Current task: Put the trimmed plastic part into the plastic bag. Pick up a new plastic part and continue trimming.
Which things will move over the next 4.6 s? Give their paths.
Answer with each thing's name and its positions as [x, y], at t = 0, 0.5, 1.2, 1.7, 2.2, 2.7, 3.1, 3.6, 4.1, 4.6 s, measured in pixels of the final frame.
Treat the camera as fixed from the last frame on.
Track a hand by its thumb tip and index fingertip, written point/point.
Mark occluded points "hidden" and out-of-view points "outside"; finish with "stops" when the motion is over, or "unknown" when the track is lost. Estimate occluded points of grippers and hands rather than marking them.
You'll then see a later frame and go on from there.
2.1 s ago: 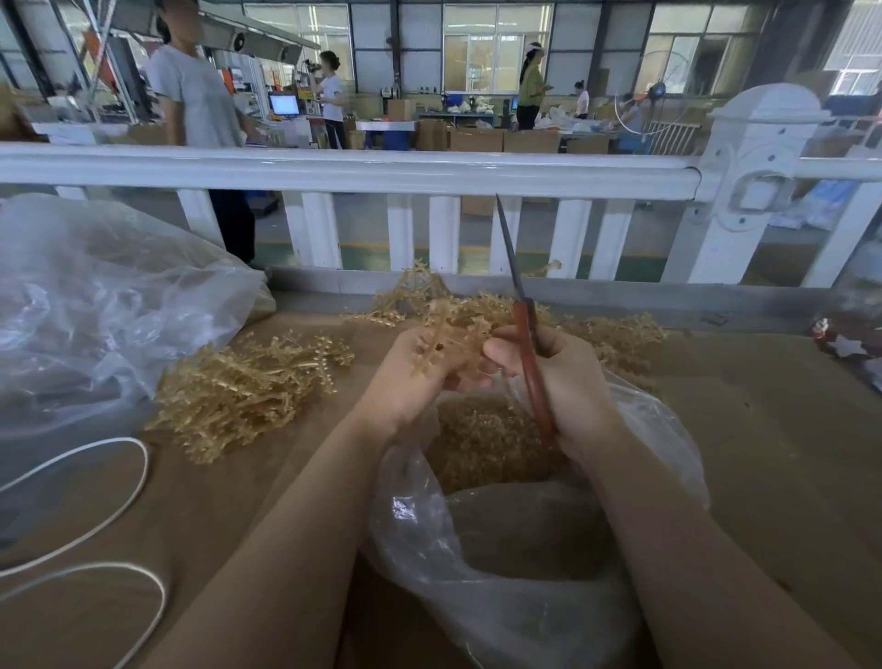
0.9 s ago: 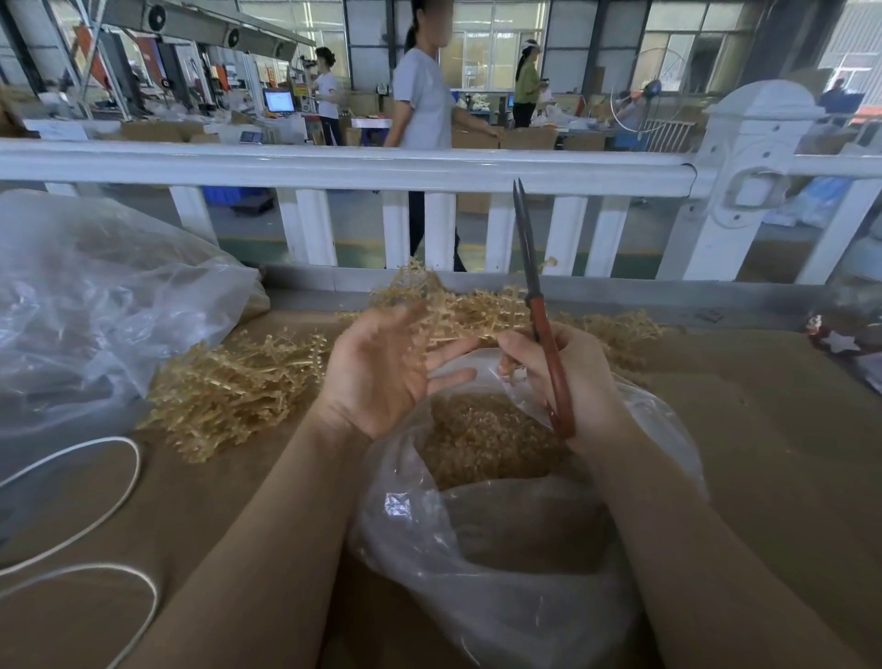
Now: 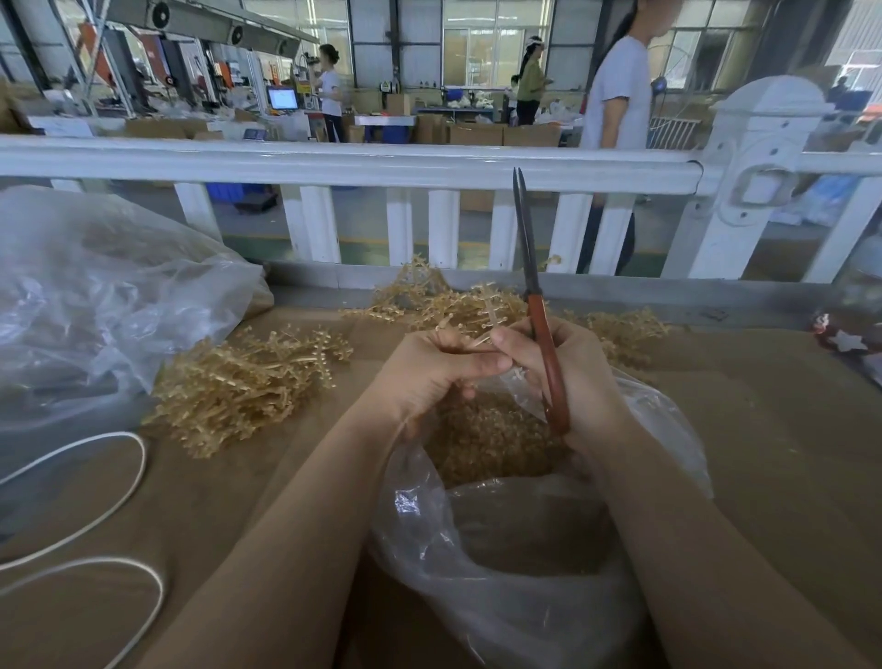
red-handled scissors: [535, 301] [537, 300] [495, 343] [493, 337] [494, 338] [495, 335] [496, 333] [496, 333] [494, 333] [505, 317]
golden plastic sprig: [475, 320] [468, 317] [420, 292] [423, 290] [424, 292] [424, 291] [426, 291] [429, 292] [430, 295] [455, 320]
left hand: [510, 373]/[499, 363] [494, 350]/[493, 348] [442, 313]/[442, 312] [448, 310]/[450, 304] [447, 312]/[448, 308] [448, 309]/[450, 303] [450, 311]/[454, 307] [458, 319]/[461, 315] [457, 320]/[459, 315] [492, 355]/[486, 343]
right hand: [492, 334]/[499, 340] [496, 333]/[498, 336] [458, 372]/[491, 350] [455, 368]/[495, 348] [460, 372]/[502, 356] [458, 369]/[512, 363] [459, 368]/[511, 356] [458, 370]/[506, 359] [460, 369]/[509, 360] [478, 337]/[493, 358]

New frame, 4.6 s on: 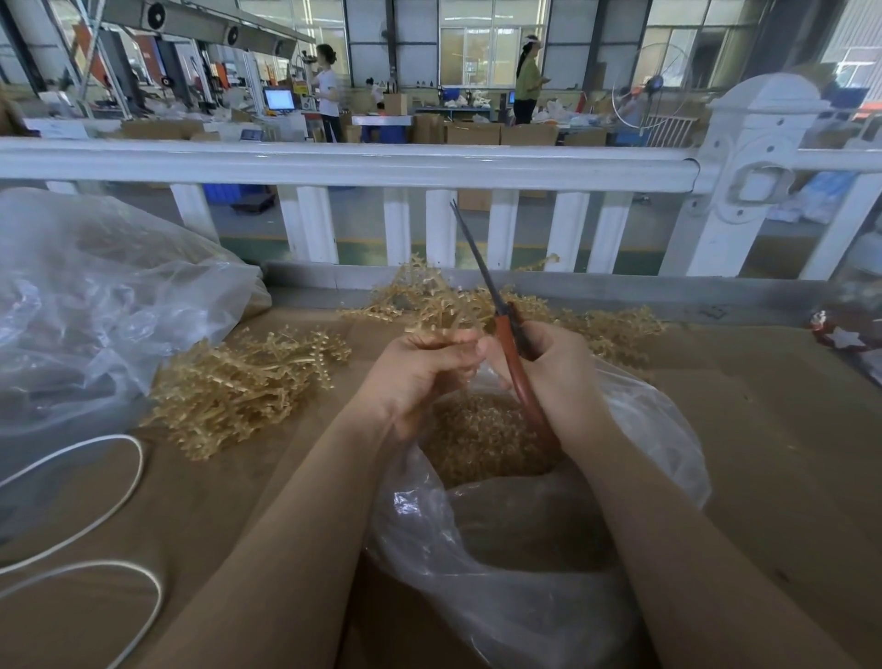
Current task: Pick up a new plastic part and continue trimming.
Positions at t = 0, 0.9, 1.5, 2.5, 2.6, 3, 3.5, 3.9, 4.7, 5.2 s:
red-handled scissors: [503, 317] [515, 311] [495, 335] stops
golden plastic sprig: [452, 320] [449, 320] [432, 329] [426, 324] [426, 324] [432, 324] [441, 329] stops
left hand: [489, 356]/[484, 344] [471, 325]/[470, 340] [433, 310]/[443, 316] [426, 320]/[434, 321] [426, 317]/[434, 320] [435, 324]/[441, 325] [428, 296]/[447, 303] [432, 309]/[454, 307] [433, 315]/[453, 307] [420, 311]/[439, 313]
right hand: [475, 337]/[491, 358] [482, 335]/[487, 352] [463, 358]/[498, 342] [462, 363]/[509, 349] [461, 362]/[507, 351] [458, 363]/[502, 348] [462, 363]/[505, 356] [459, 364]/[501, 352] [461, 365]/[497, 349] [461, 366]/[498, 356]

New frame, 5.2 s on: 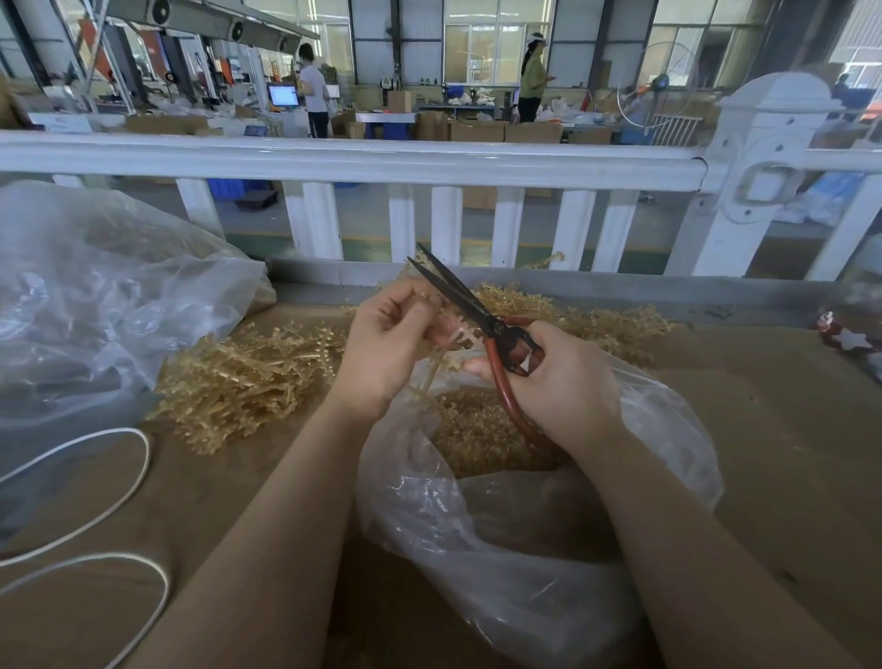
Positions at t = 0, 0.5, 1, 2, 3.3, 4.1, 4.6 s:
red-handled scissors: [498, 331] [508, 317] [564, 294] [536, 296] [493, 338] stops
golden plastic sprig: [451, 328] [479, 349] [484, 324] [479, 307] [423, 284] [429, 280] [432, 282]
left hand: [426, 307]/[445, 309] [475, 320]/[481, 318] [481, 328]/[481, 329] [490, 325]/[481, 330] [436, 311]/[432, 306] [445, 317]/[443, 303] [443, 314]/[447, 308]
right hand: [467, 362]/[503, 353] [481, 352]/[485, 361] [517, 319]/[519, 336] [489, 332]/[501, 333] [459, 367]/[492, 341] [458, 368]/[497, 343] [462, 366]/[504, 345]

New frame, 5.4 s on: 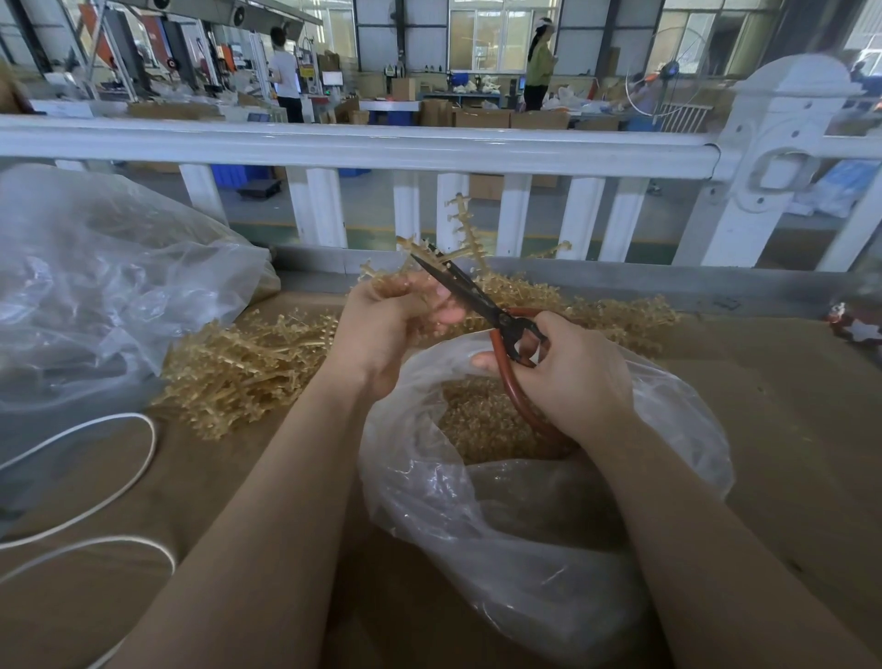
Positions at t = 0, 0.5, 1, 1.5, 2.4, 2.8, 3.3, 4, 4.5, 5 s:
red-handled scissors: [504, 321] [504, 320] [505, 319] [502, 321] [492, 341] [502, 324] stops
golden plastic sprig: [445, 266] [458, 279] [464, 279] [460, 277] [384, 259] [435, 280] [442, 294] [452, 293] [459, 293] [463, 295]
left hand: [445, 294]/[449, 289] [453, 303]/[462, 303] [460, 303]/[468, 298] [455, 305]/[467, 301] [383, 275]/[381, 270] [436, 288]/[441, 289] [450, 304]/[449, 309] [459, 294]/[458, 303] [438, 291]/[450, 296] [445, 297]/[455, 297]
right hand: [468, 352]/[514, 342] [473, 352]/[514, 335] [472, 350]/[506, 333] [469, 354]/[501, 334] [465, 370]/[513, 369] [469, 352]/[511, 340] [473, 348]/[518, 331] [473, 347]/[522, 338] stops

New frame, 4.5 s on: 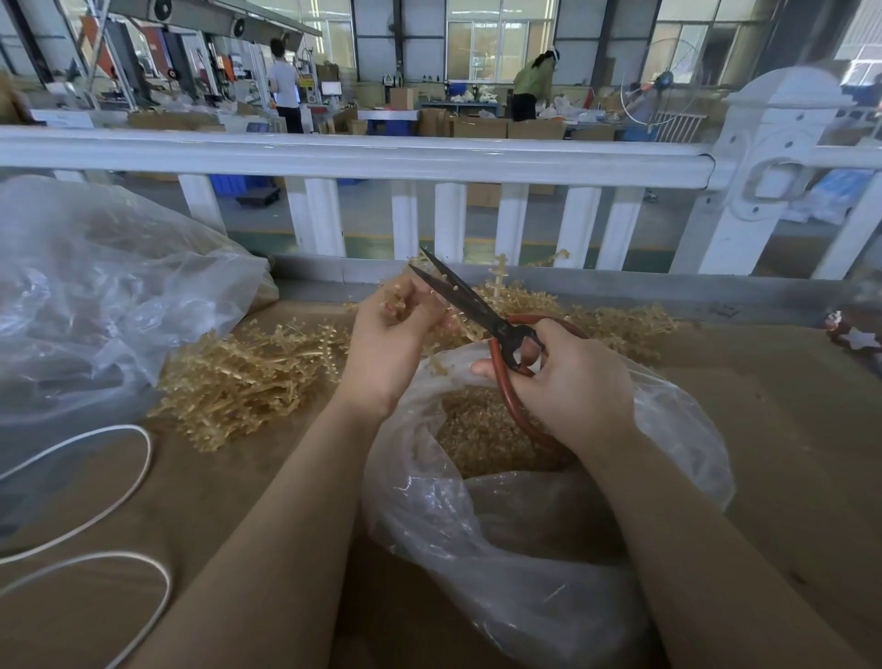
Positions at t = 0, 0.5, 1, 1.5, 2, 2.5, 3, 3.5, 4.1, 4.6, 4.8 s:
red-handled scissors: [503, 331] [503, 329] [503, 328] [506, 316] [533, 306] [543, 299] [501, 327] [499, 334] stops
golden plastic sprig: [456, 303] [460, 306] [462, 309] [461, 317] [481, 318] [471, 304] [433, 282] [417, 278] [425, 278] [435, 282] [437, 283]
left hand: [436, 302]/[448, 306] [443, 307]/[452, 307] [451, 302]/[462, 299] [445, 302]/[450, 308] [502, 325]/[474, 317] [481, 328]/[485, 330] [451, 313]/[457, 297] [444, 314]/[442, 294] [443, 313]/[444, 300] [446, 319]/[452, 311] [446, 317]/[451, 311]
right hand: [471, 360]/[520, 353] [472, 359]/[519, 348] [469, 359]/[521, 355] [478, 338]/[495, 364] [506, 337]/[505, 349] [506, 317]/[516, 341] [466, 357]/[497, 339] [465, 363]/[512, 341] [467, 363]/[514, 348] stops

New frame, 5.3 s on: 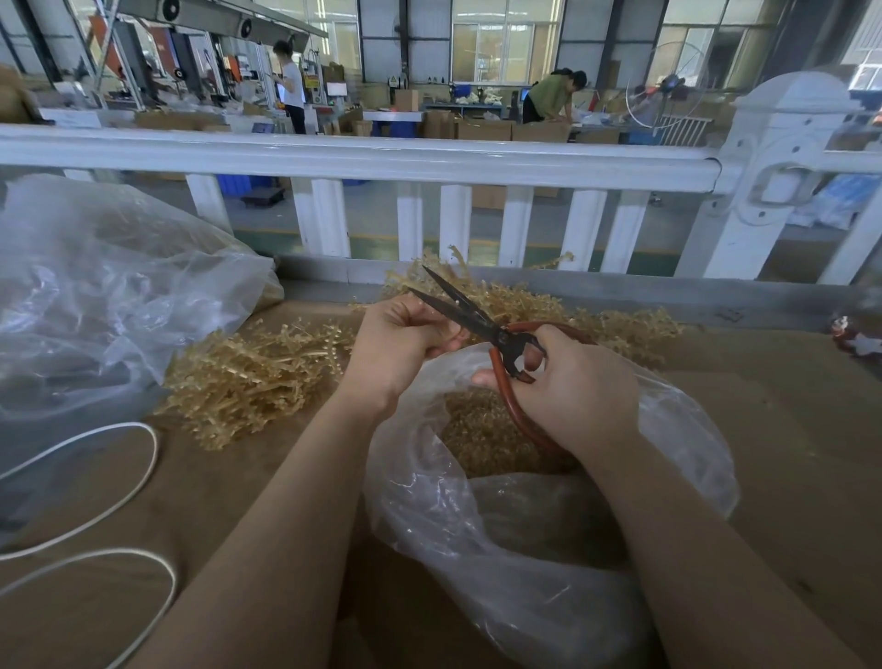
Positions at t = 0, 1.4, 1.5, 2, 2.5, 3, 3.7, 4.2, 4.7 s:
red-handled scissors: [502, 338] [505, 340] [505, 340] [506, 339] [507, 332] [521, 311] [520, 315] [507, 333] [509, 333]
golden plastic sprig: [440, 291] [436, 287] [438, 288] [443, 288] [452, 285] [493, 303] [478, 305] stops
left hand: [452, 332]/[464, 322] [443, 319]/[458, 318] [443, 322]/[451, 325] [443, 324]/[447, 329] [451, 320]/[457, 326] [491, 342]/[500, 338] [460, 317]/[455, 323] [452, 320]/[469, 317] [455, 324]/[472, 321]
right hand: [471, 367]/[518, 348] [476, 367]/[520, 356] [474, 369]/[518, 357] [479, 365]/[519, 353] [477, 363]/[520, 362] [491, 340]/[497, 349] [482, 339]/[514, 335] [473, 356]/[522, 346] [478, 360]/[530, 356]

